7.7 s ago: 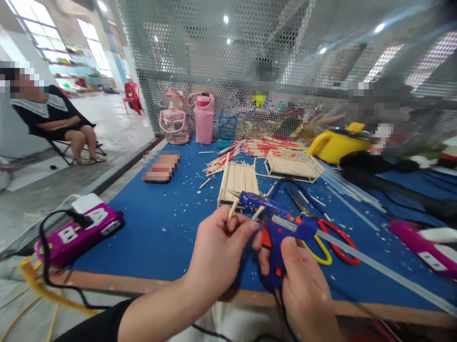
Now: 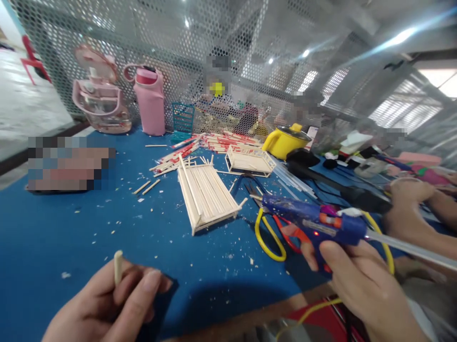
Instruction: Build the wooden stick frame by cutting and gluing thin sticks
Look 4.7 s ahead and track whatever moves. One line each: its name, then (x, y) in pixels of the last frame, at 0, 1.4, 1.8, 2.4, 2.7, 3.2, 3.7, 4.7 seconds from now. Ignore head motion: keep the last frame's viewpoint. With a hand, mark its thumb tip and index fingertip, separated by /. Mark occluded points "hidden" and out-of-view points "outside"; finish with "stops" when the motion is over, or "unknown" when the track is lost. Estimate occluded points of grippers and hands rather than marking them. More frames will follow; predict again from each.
blue hot glue gun: hidden (307, 219) (340, 159) (270, 179) stops
short wooden stick: hidden hidden hidden hidden (232, 255) (282, 134) (237, 150) (264, 130)
unfinished slatted wooden frame: (207, 194) (207, 194) (207, 194) (207, 194) (207, 194) (210, 192) (203, 201) (197, 201)

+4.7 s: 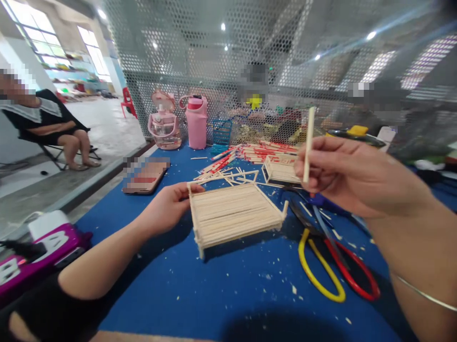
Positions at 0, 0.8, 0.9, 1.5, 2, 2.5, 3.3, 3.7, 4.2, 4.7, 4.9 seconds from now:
short wooden stick: (308, 145) (217, 203) (213, 210) (206, 220) (203, 220) (202, 219) stops
unfinished slatted wooden frame: (234, 213) (226, 236) (227, 242) (226, 243) (224, 245) stops
left hand: (207, 201)/(207, 197) (203, 210)/(212, 193) (193, 211)/(194, 189) (201, 258)/(195, 219) (205, 251)/(206, 249) (200, 248)/(204, 249) (201, 248)/(205, 252) (201, 248)/(205, 251) (202, 246)/(206, 251) (168, 216)/(170, 200) (179, 213)/(186, 175)
right hand: (298, 158)/(297, 159) (213, 206)/(217, 213) (208, 210)/(213, 217) (202, 220)/(207, 230) (201, 218)/(203, 230) stops

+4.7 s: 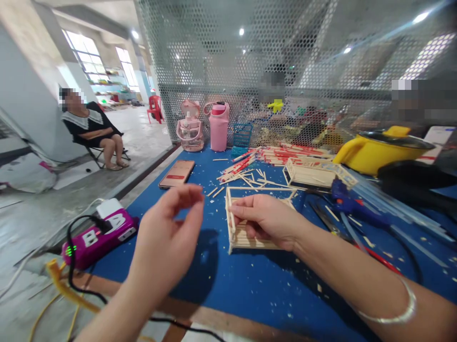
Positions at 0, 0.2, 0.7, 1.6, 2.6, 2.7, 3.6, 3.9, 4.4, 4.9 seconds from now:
short wooden stick: (231, 212) (231, 211) (230, 213) (270, 229) (273, 233) (272, 232) (250, 234) stops
unfinished slatted wooden frame: (251, 234) (251, 234) (251, 234) (268, 219) (277, 224) (274, 224) (264, 220) stops
left hand: (207, 206)/(206, 194) (213, 206)/(218, 174) (209, 231)/(211, 208) (238, 244)/(236, 233) (242, 244)/(240, 238) (241, 243)/(240, 239) (242, 237)/(244, 229) (243, 238)/(245, 228) (244, 239)/(247, 229) (237, 246)/(248, 229)
right hand: (229, 209)/(233, 220) (228, 209)/(232, 220) (242, 198)/(248, 209) (301, 226)/(277, 203) (304, 242)/(296, 236) (303, 242)/(295, 236) (262, 237)/(252, 236) (259, 236)/(252, 238) stops

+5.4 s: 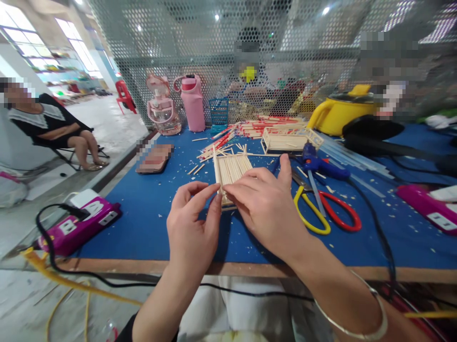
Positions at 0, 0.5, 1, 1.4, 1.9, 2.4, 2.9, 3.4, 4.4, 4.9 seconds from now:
short wooden stick: (224, 192) (231, 195) (268, 195) (264, 194) (263, 192) (261, 193) (238, 192) stops
unfinished slatted wooden frame: (233, 172) (233, 172) (243, 171) (241, 173) (239, 173) (238, 173) (236, 179) stops
left hand: (216, 198)/(218, 185) (221, 201)/(228, 186) (251, 195)/(257, 197) (243, 197)/(252, 203) (245, 195)/(256, 193) (244, 193)/(255, 191) (206, 206)/(204, 199) (211, 204)/(213, 200) (211, 202)/(216, 199) (211, 202)/(216, 198)
right hand: (229, 194)/(224, 192) (233, 194)/(222, 170) (286, 194)/(290, 184) (271, 198)/(271, 189) (270, 197)/(265, 189) (269, 196)/(263, 189) (269, 197)/(264, 192) (267, 196)/(261, 191) stops

